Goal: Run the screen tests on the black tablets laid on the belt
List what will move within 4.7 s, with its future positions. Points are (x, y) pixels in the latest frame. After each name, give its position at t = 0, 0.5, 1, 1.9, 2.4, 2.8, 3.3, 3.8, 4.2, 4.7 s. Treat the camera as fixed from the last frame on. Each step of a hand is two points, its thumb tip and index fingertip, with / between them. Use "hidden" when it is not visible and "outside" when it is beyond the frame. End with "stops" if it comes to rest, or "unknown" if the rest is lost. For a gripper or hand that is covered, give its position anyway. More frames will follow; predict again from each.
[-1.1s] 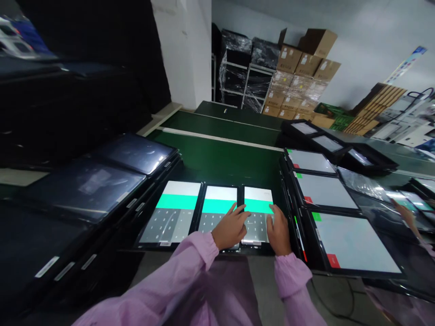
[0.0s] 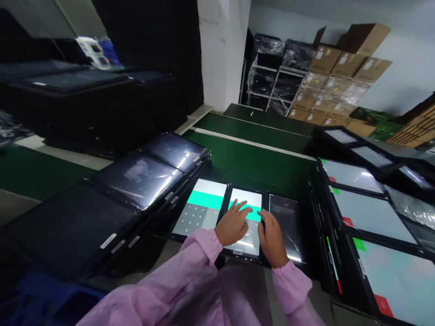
left hand: (244, 223)/(254, 213) (231, 223)/(243, 211) (221, 230)/(233, 214) (244, 224)/(256, 213) (221, 230)/(234, 214) (217, 230)/(229, 214) (177, 222)/(173, 211) (173, 217)/(174, 210) (169, 218)/(175, 211) (167, 218)/(174, 212)
right hand: (261, 223)/(257, 213) (260, 224)/(258, 214) (249, 227)/(246, 216) (262, 221)/(260, 212) (249, 230)/(246, 219) (257, 223)/(256, 213) (255, 222)/(253, 213) (261, 237)/(258, 225) stops

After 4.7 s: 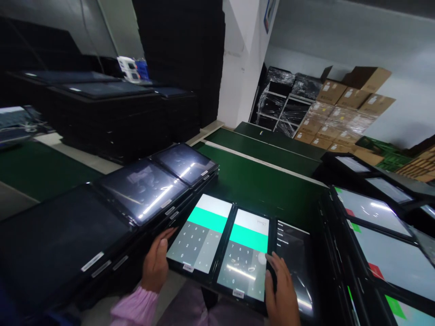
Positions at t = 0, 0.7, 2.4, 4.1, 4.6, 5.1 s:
left hand: (164, 237)/(172, 230) (163, 239)/(170, 230) (208, 237)/(215, 222) (210, 239)/(220, 224) (213, 238)/(223, 224) (194, 223)/(200, 207)
right hand: (267, 274)/(266, 257) (251, 267)/(247, 251) (324, 298)/(319, 279) unknown

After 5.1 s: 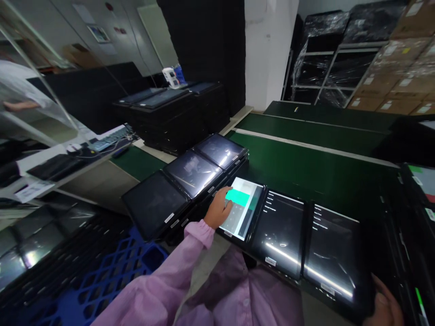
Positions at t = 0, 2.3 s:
left hand: (230, 201)/(233, 189) (222, 221)/(220, 203)
right hand: (380, 293)/(372, 276) (360, 286)/(374, 274)

